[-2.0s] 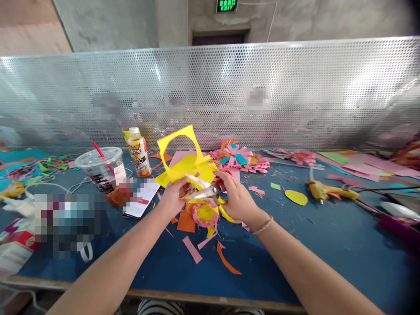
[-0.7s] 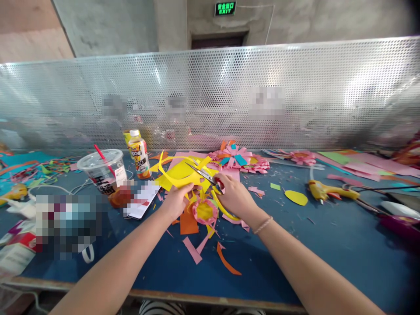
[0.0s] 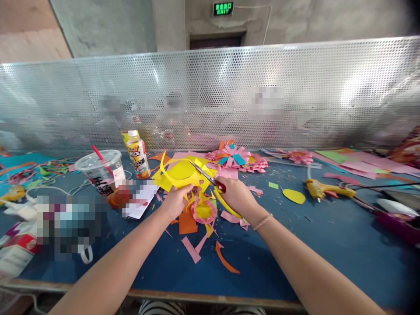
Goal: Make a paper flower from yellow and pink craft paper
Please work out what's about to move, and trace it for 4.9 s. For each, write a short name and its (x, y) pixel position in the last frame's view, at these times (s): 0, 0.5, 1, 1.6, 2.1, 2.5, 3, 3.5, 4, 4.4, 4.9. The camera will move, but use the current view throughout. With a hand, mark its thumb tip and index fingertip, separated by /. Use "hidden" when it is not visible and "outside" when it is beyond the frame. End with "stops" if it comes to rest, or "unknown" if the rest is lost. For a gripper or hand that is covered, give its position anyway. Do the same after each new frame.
scissors with yellow and red handles: (213, 181) (213, 181) (224, 186) (237, 193) (237, 193) (237, 193) (237, 193) (237, 193) (237, 193) (237, 193) (226, 192)
yellow paper offcut with round hole: (181, 177) (181, 178) (181, 180) (182, 182) (185, 193) stops
small yellow paper piece: hidden hidden hidden hidden hidden hidden hidden hidden (197, 191) (195, 191) (180, 183)

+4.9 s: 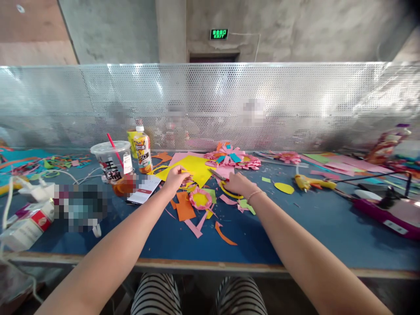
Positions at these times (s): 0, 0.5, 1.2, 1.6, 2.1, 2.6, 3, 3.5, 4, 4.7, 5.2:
scissors with yellow and red handles: (224, 182) (225, 173) (202, 179) (202, 179) (202, 180) (202, 180) (202, 179) (201, 179) (200, 178) (203, 179) (204, 179)
small yellow paper piece: (184, 171) (182, 165) (181, 163) (179, 163) (179, 162) (179, 162) (179, 163) (179, 162) (178, 161) (177, 157) (180, 157)
left hand: (192, 173)/(185, 172) (188, 167)/(186, 168) (185, 165)/(182, 165) (184, 164)/(181, 164) (184, 165)/(181, 165) (185, 164)/(180, 165) (185, 164)/(181, 165) (184, 164)/(181, 165) (184, 163)/(180, 164) (179, 158)/(177, 159) (181, 160)/(178, 159)
right hand: (223, 183)/(230, 179) (224, 174)/(229, 177) (200, 184)/(206, 182) (201, 184)/(205, 182) (200, 184)/(205, 182) (201, 184)/(205, 182) (201, 183)/(205, 183) (202, 183)/(205, 182) (200, 182)/(202, 182) (201, 187)/(205, 182) (202, 185)/(205, 184)

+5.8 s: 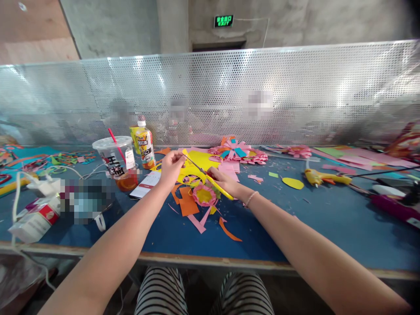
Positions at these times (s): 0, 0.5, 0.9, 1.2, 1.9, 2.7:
left hand: (186, 156)/(184, 156) (185, 155)/(185, 156) (181, 155)/(182, 156) (176, 150)/(180, 156) (183, 156)/(183, 158) (182, 155)/(181, 158)
right hand: (205, 180)/(210, 179) (207, 180)/(210, 178) (206, 179)/(210, 178) (208, 180)/(209, 178) (210, 182)/(210, 175) (216, 182)/(219, 174)

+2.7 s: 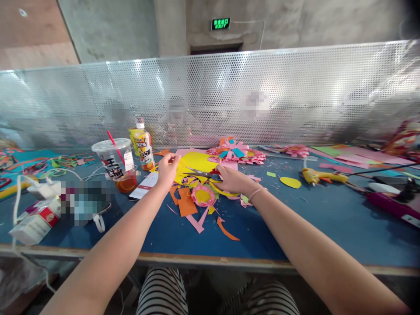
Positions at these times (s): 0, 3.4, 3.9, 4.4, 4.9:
scissors with yellow and red handles: (211, 176) hidden (213, 161) (225, 156) (221, 156)
pink paper square: (228, 166) hidden (203, 167) stops
left hand: (180, 156)/(179, 159) (195, 170)/(197, 173) (199, 171)/(194, 174) (193, 169)/(189, 170) (196, 170)/(192, 171)

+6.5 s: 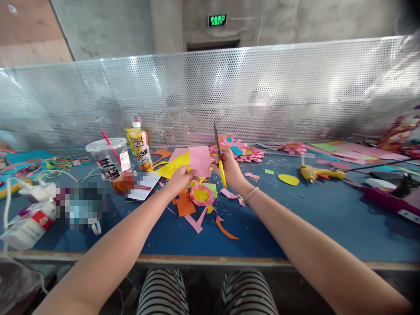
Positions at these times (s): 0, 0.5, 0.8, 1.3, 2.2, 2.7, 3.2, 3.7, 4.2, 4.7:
scissors with yellow and red handles: (220, 157) (212, 165) (207, 172) (208, 169) (207, 167) (206, 167) (208, 166) (208, 167) (208, 168) (208, 175)
pink paper square: (199, 161) (174, 144) (176, 144) (184, 146) (183, 147) (185, 150) (187, 150) (186, 150) (186, 152) (184, 149)
left hand: (197, 170)/(194, 175) (178, 155)/(178, 162) (179, 155)/(179, 161) (187, 158)/(187, 162) (187, 158)/(186, 163) (187, 159)/(186, 164) (189, 159)/(188, 164) (189, 160)/(189, 163) (188, 161)/(187, 165) (184, 160)/(184, 164)
right hand: (211, 165)/(215, 153) (206, 172)/(209, 163) (201, 178)/(204, 169) (201, 173)/(203, 169) (202, 171)/(204, 173) (201, 172)/(206, 175) (203, 171)/(205, 173) (203, 171)/(204, 173) (203, 172)/(207, 175) (203, 182)/(205, 178)

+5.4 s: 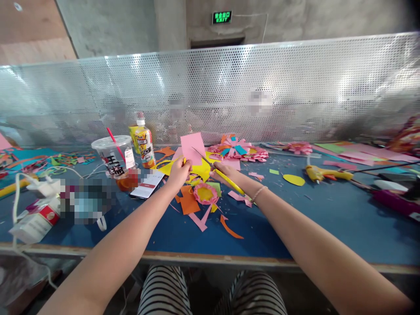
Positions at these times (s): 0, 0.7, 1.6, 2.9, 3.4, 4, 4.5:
scissors with yellow and red handles: (215, 167) (218, 167) (216, 169) (223, 160) (226, 165) (219, 172) (218, 173)
pink paper square: (193, 149) (190, 148) (193, 150) hidden hidden (193, 151) (199, 154)
right hand: (210, 173)/(211, 173) (213, 173)/(215, 169) (212, 173)/(215, 173) (220, 164)/(223, 161) (226, 168)/(227, 165) (214, 178)/(216, 174) (215, 181)/(216, 177)

